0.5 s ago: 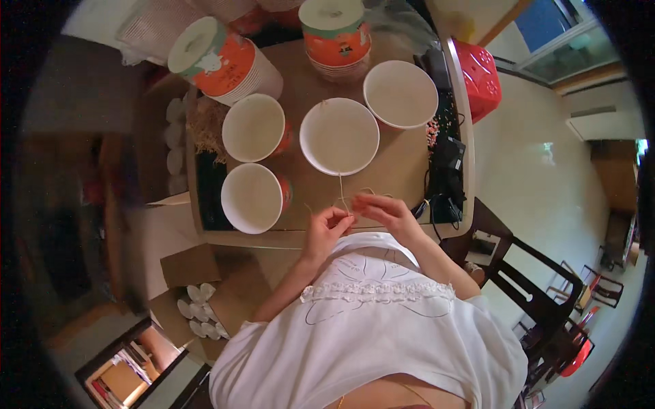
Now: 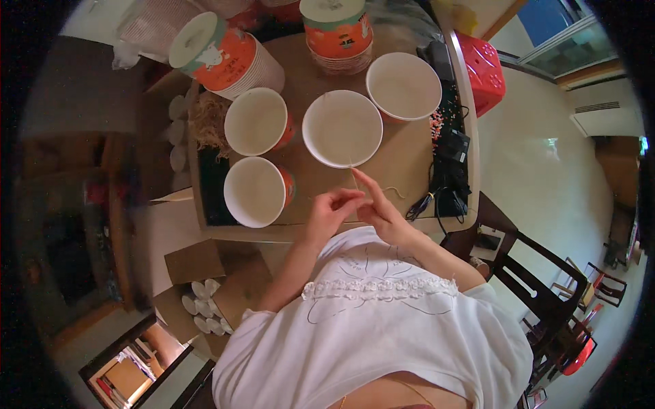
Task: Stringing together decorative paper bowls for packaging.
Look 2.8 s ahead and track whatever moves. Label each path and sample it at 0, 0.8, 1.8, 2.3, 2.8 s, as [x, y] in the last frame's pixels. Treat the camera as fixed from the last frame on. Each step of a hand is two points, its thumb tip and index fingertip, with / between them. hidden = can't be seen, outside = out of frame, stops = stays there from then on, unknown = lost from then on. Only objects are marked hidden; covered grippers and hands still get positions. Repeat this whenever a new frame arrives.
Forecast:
piece of twine: [365, 194] [363, 186] [353, 192] [353, 191] [372, 181]
left hand: [353, 198]/[354, 195] [353, 181]/[354, 178] [358, 159]/[362, 150] [362, 159]/[366, 148] [371, 155]/[371, 154]
right hand: [363, 213]/[357, 173] [368, 198]/[368, 197] [370, 152]/[373, 146] [370, 153]/[374, 149] [377, 160]/[378, 156]

